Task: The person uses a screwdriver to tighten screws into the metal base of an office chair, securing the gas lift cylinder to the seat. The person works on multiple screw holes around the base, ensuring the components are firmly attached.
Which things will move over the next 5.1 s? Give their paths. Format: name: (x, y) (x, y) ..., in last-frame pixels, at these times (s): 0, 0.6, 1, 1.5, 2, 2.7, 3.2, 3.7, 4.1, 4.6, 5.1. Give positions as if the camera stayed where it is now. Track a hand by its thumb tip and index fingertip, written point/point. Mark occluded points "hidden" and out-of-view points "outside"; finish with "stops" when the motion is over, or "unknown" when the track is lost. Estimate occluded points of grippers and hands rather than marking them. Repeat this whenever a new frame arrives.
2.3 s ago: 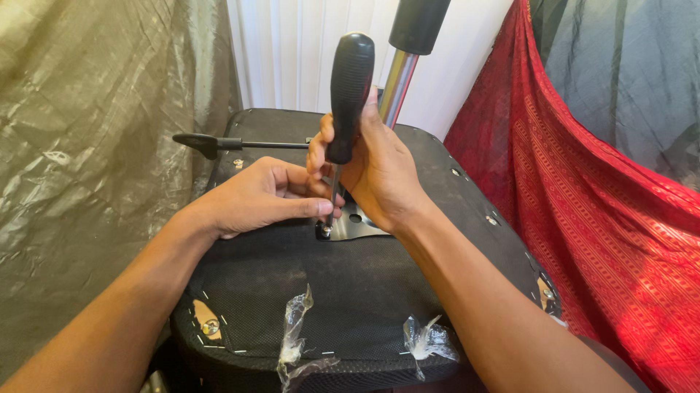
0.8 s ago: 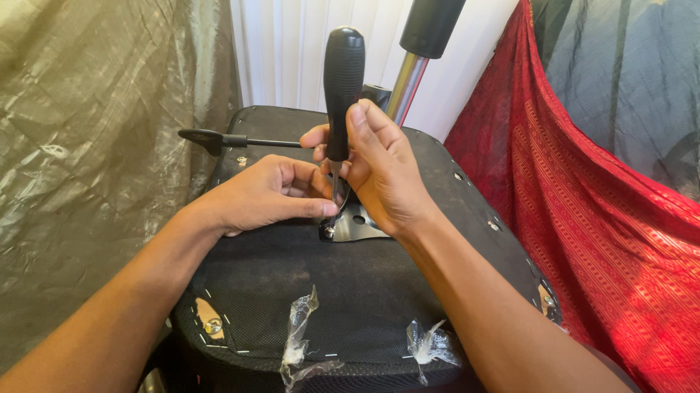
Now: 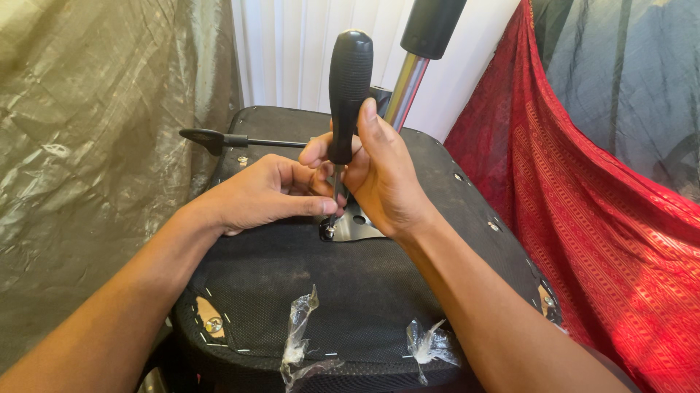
black-handled screwdriver: (346, 120) (334, 123) (340, 120) (341, 120) (337, 119) (328, 119) (340, 117) (330, 118) (334, 118) (337, 114) (329, 112)
right hand: (375, 101)/(330, 131) (366, 108)/(320, 143) (376, 101)/(321, 124) (373, 100)/(321, 138) (370, 103)/(320, 134) (359, 105)/(308, 137) (356, 112)/(327, 129) (358, 110)/(316, 118) (364, 107)/(316, 137) (352, 114)/(322, 130) (343, 117)/(330, 124)

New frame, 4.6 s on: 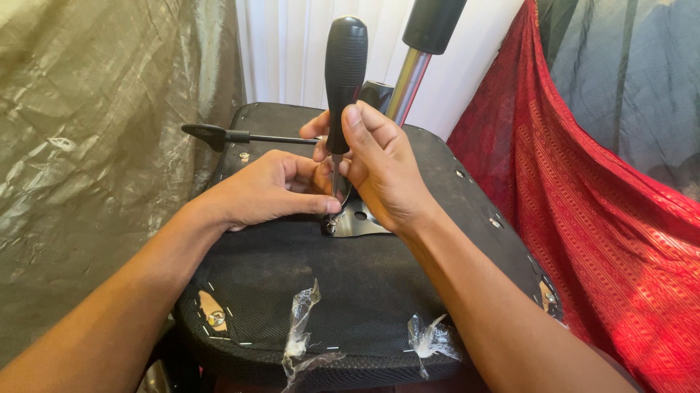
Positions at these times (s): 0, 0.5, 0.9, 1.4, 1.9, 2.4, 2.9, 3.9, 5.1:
black-handled screwdriver: (340, 110) (333, 108) (328, 113) (347, 108) (408, 105) (458, 106) (434, 106) (453, 123) (476, 137)
small silver screw: (331, 225) (331, 224) (331, 225) (334, 223) (318, 194) hidden hidden hidden hidden
left hand: (330, 208)/(334, 199) (332, 208)/(337, 205) (329, 209)/(334, 199) (326, 231)/(350, 214) (326, 181)/(341, 187) (314, 162)/(298, 198) (228, 179)/(217, 206) (260, 179)/(216, 198) (408, 184)/(422, 192)
right hand: (355, 110)/(326, 126) (347, 113)/(333, 120) (351, 110)/(315, 136) (366, 103)/(333, 114) (380, 93)/(379, 113) (454, 79)/(425, 97) (417, 84)/(384, 107) (436, 93)/(405, 114) (521, 71)/(458, 99)

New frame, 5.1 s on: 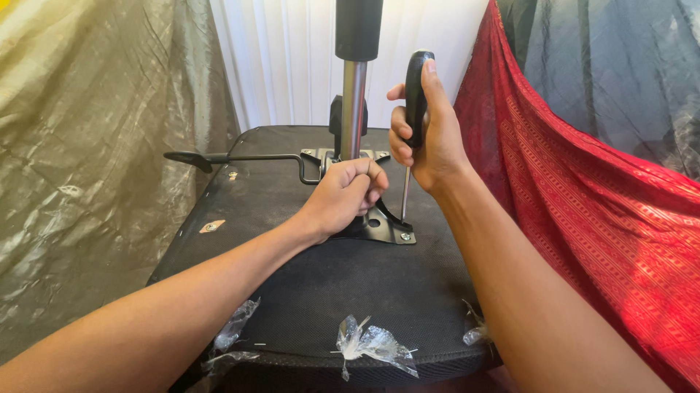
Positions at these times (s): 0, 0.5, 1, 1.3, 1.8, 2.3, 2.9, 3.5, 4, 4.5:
black-handled screwdriver: (415, 129) (414, 137) (419, 138) (421, 136) (422, 137) (417, 142) stops
left hand: (371, 182)/(382, 187) (405, 191)/(412, 194) (403, 204)/(413, 204) (403, 205)/(411, 208) (403, 209)/(413, 210) (402, 209)/(412, 210) (403, 212)/(411, 214) (405, 217)/(406, 216) stops
right hand: (436, 64)/(394, 98) (420, 69)/(398, 90) (422, 70)/(406, 89) (423, 74)/(405, 95) (423, 76)/(407, 99) (446, 51)/(408, 92) (441, 56)/(409, 95) (467, 62)/(411, 86) (456, 63)/(408, 106) (459, 66)/(407, 95)

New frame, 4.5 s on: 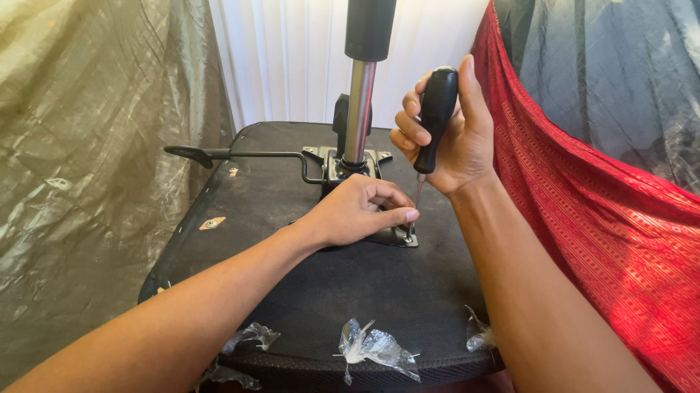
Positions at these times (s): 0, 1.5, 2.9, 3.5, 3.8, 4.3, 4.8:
right hand: (478, 63)/(424, 91) (465, 68)/(414, 98) (465, 73)/(411, 97) (471, 77)/(416, 102) (472, 82)/(419, 101) (473, 73)/(407, 96) (470, 70)/(415, 103)

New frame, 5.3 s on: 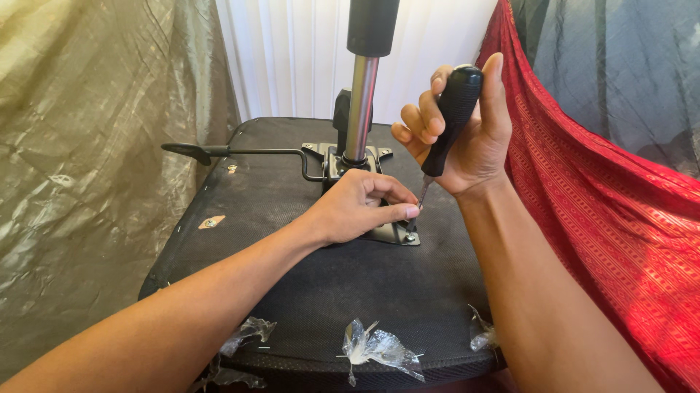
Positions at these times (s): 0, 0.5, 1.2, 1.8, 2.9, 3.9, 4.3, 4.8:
right hand: (505, 58)/(443, 100) (505, 61)/(442, 107) (499, 61)/(437, 102) (496, 64)/(438, 94) (501, 60)/(432, 86) (506, 61)/(442, 95) (505, 64)/(431, 90) (494, 67)/(425, 91)

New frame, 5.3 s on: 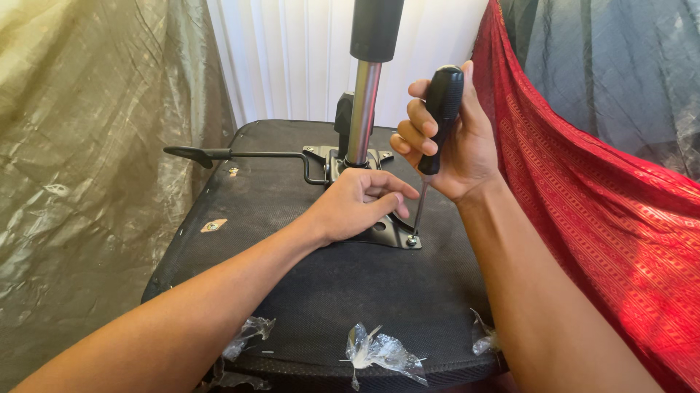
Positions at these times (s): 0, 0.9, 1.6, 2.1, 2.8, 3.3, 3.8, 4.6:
left hand: (399, 199)/(413, 197) (412, 217)/(418, 207) (413, 219)/(418, 208) stops
right hand: (476, 68)/(418, 97) (494, 65)/(437, 91) (504, 65)/(436, 91) (508, 67)/(430, 84) (492, 72)/(435, 89) (496, 64)/(433, 96) (502, 64)/(421, 82) (499, 74)/(439, 101)

